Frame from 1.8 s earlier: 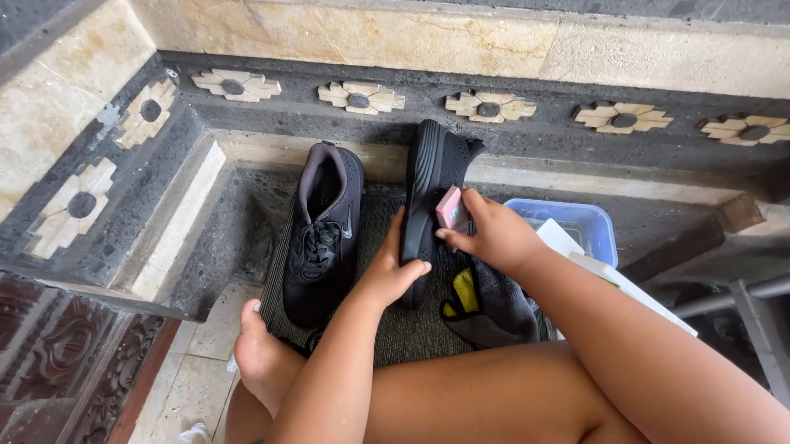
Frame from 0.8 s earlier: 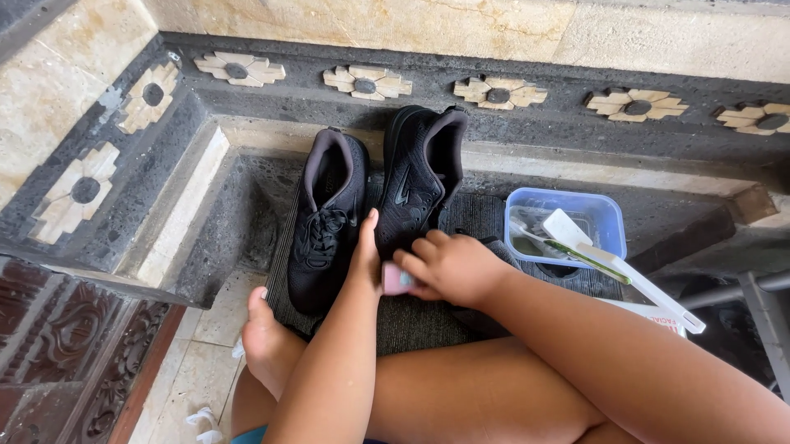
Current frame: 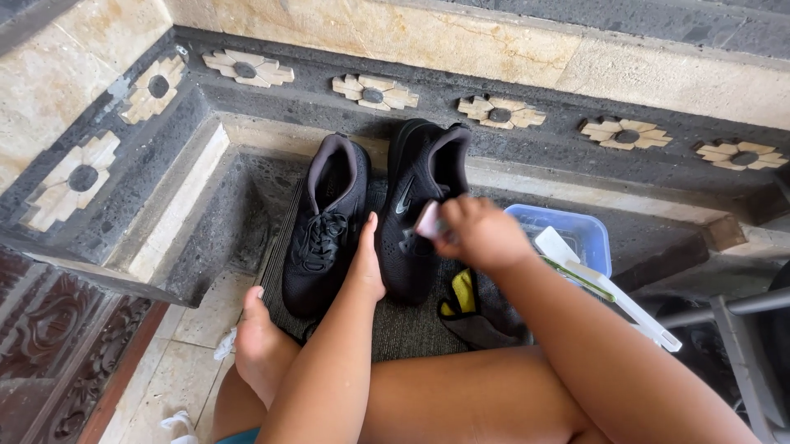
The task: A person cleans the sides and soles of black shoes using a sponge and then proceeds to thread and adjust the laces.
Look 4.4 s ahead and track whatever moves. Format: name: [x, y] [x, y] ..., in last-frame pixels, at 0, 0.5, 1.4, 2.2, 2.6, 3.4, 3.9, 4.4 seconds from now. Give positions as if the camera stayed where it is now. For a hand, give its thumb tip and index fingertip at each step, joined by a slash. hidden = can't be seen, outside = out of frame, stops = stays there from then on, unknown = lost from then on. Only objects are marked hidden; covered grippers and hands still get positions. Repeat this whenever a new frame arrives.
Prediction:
black sneaker without laces: [417, 207] [413, 204] [424, 207] [439, 211] [438, 211] [422, 219] [418, 220] [425, 226]
small pink shoe brush: [431, 221] [406, 278] [462, 207] [487, 183] [491, 177] [466, 214] [456, 221] [468, 217]
left hand: [383, 205]/[407, 217] [380, 201]/[402, 213] [387, 207]/[392, 217] [444, 240]/[413, 208] [446, 251]/[403, 201] [437, 244]/[382, 211] [433, 238]/[383, 212] [435, 248]/[392, 213]
right hand: [438, 241]/[453, 216] [415, 295]/[418, 267] [454, 225]/[483, 206] [475, 201]/[505, 156] [481, 193]/[512, 157] [464, 217]/[472, 189] [454, 229]/[462, 190] [436, 229]/[467, 201]

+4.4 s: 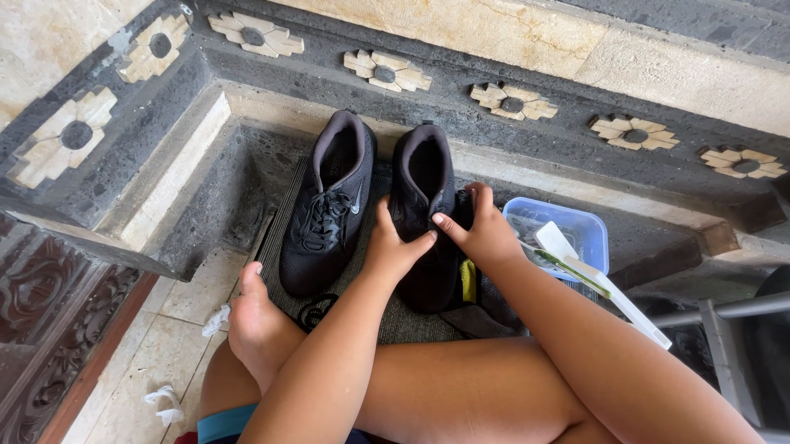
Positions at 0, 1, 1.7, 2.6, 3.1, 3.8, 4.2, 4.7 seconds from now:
left hand: [434, 237]/[392, 199] [436, 237]/[395, 200] [435, 241]/[396, 200] [439, 242]/[395, 200] [439, 244]/[395, 201] [439, 240]/[396, 199] [424, 234]/[397, 199] [411, 222]/[387, 185]
right hand: [437, 217]/[469, 191] [452, 215]/[463, 195] [449, 219]/[464, 199] [453, 216]/[462, 199] [444, 203]/[456, 210] [462, 188]/[468, 207] [478, 183]/[468, 204] [439, 208]/[470, 181]

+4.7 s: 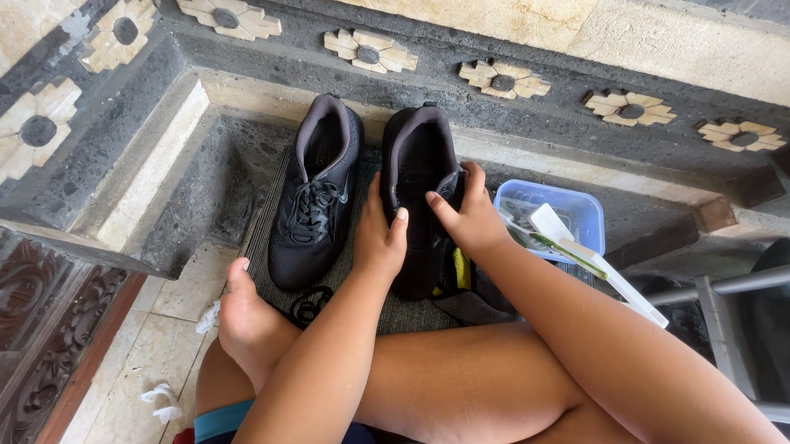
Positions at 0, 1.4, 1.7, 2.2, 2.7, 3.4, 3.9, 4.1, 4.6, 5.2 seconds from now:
black sneaker without laces: [420, 201] [410, 201] [410, 200] [411, 200] [409, 198] [411, 195] [410, 196] [410, 196] [409, 196] [413, 181]
small pink shoe brush: hidden [470, 237] [468, 236] [468, 238] [468, 240] [467, 242] [468, 243] [468, 244] [470, 217] [472, 180]
left hand: [401, 209]/[376, 171] [371, 191]/[364, 181] [372, 190]/[365, 179] [378, 194]/[362, 175] [490, 268]/[496, 223] [455, 240]/[422, 184] [453, 241]/[421, 184] [454, 240]/[422, 186] [436, 224]/[429, 188] [394, 194]/[390, 182]
right hand: [430, 194]/[461, 165] [448, 188]/[456, 184] [448, 185]/[456, 183] [450, 188]/[450, 184] [446, 190]/[445, 185] [447, 189]/[449, 185] [447, 191]/[451, 186] [447, 192]/[449, 188] [441, 192]/[441, 189] [479, 179]/[468, 162]

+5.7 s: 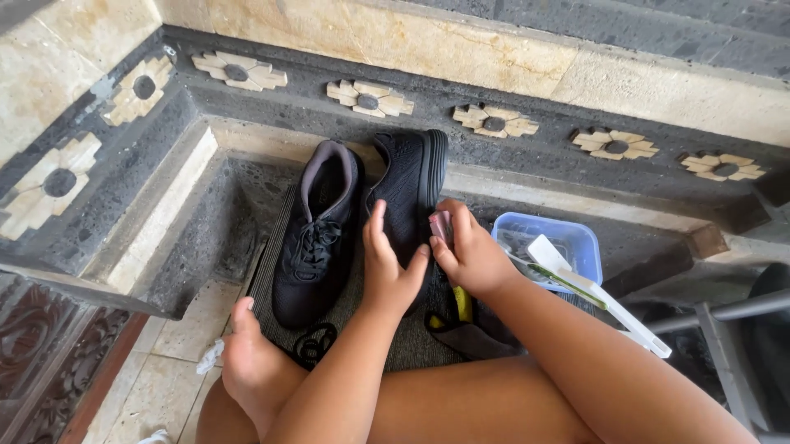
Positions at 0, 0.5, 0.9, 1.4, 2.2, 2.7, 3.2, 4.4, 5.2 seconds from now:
black sneaker without laces: [407, 207] [418, 208] [433, 212] [419, 212] [411, 211] [407, 210] stops
small pink shoe brush: [441, 231] [458, 213] [463, 200] [431, 208] [427, 203] [427, 197] [431, 194] [476, 196] [453, 185]
left hand: [423, 250]/[380, 203] [442, 265]/[394, 202] [466, 280]/[423, 214] [448, 274]/[405, 212] [447, 274]/[391, 205] [440, 267]/[408, 217] [434, 267]/[407, 214] [437, 268]/[387, 205] [437, 269]/[385, 205]
right hand: [436, 240]/[440, 206] [448, 224]/[474, 196] [458, 211]/[478, 204] [433, 237]/[434, 198] [429, 230]/[436, 190] [427, 224]/[437, 183] [435, 220]/[443, 176] [479, 210]/[490, 191] [454, 213]/[464, 170]

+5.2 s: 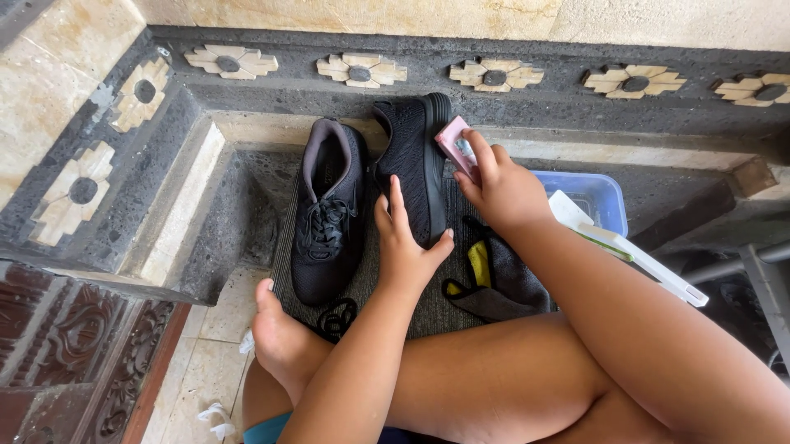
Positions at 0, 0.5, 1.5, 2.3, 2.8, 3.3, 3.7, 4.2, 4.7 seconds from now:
black sneaker without laces: [411, 176] [413, 178] [417, 180] [421, 175] [408, 178] [405, 172] [409, 181] [451, 191] [457, 195]
small pink shoe brush: [458, 148] [491, 144] [432, 133] [418, 104] [408, 87] [430, 118] [431, 147] [481, 200] [479, 116]
left hand: [449, 236]/[390, 177] [450, 237]/[391, 178] [460, 244]/[398, 184] [465, 241]/[407, 188] [463, 250]/[407, 185] [470, 247]/[406, 189] [463, 250]/[396, 195] [458, 250]/[414, 193] [470, 257]/[443, 199]
right hand: [462, 178]/[468, 132] [484, 166]/[499, 135] [427, 160]/[432, 121] [401, 86]/[417, 81] [392, 119]/[404, 75] [413, 146]/[426, 94] [420, 179]/[429, 128] [463, 227]/[478, 175] [467, 146]/[496, 89]

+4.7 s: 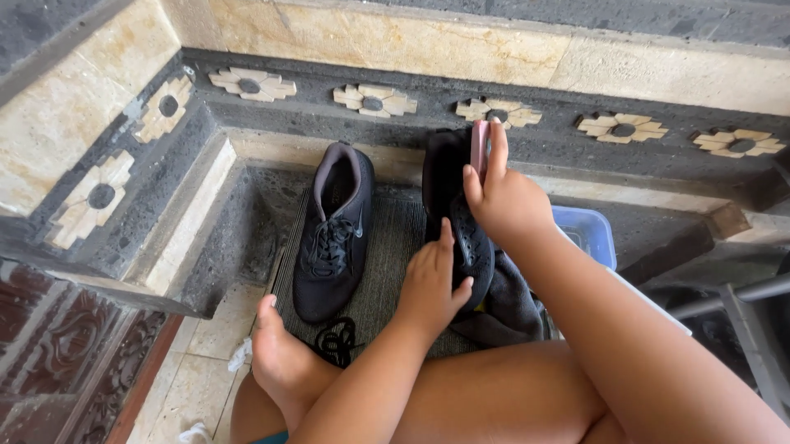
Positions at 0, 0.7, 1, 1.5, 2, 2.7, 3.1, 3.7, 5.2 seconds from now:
black sneaker without laces: [457, 220] [439, 208] [435, 207] [425, 209] [411, 217] [415, 214] [414, 218] [411, 216] [416, 207]
small pink shoe brush: [481, 148] [441, 180] [451, 199] [455, 218] [466, 228] [458, 240] [458, 243] [457, 245] [460, 223]
left hand: [467, 280]/[444, 223] [482, 293]/[427, 226] [472, 287]/[421, 224] [454, 282]/[403, 217] [410, 246]/[374, 214] [452, 267]/[386, 213] [434, 292]/[390, 214] [421, 248]/[380, 217] [426, 253]/[392, 211]
right hand: [470, 175]/[498, 126] [434, 210]/[443, 150] [443, 230]/[451, 168] [450, 245]/[448, 186] [460, 253]/[468, 194] [448, 262]/[459, 217] [447, 265]/[459, 221] [447, 268]/[460, 224] [463, 224]/[465, 212]

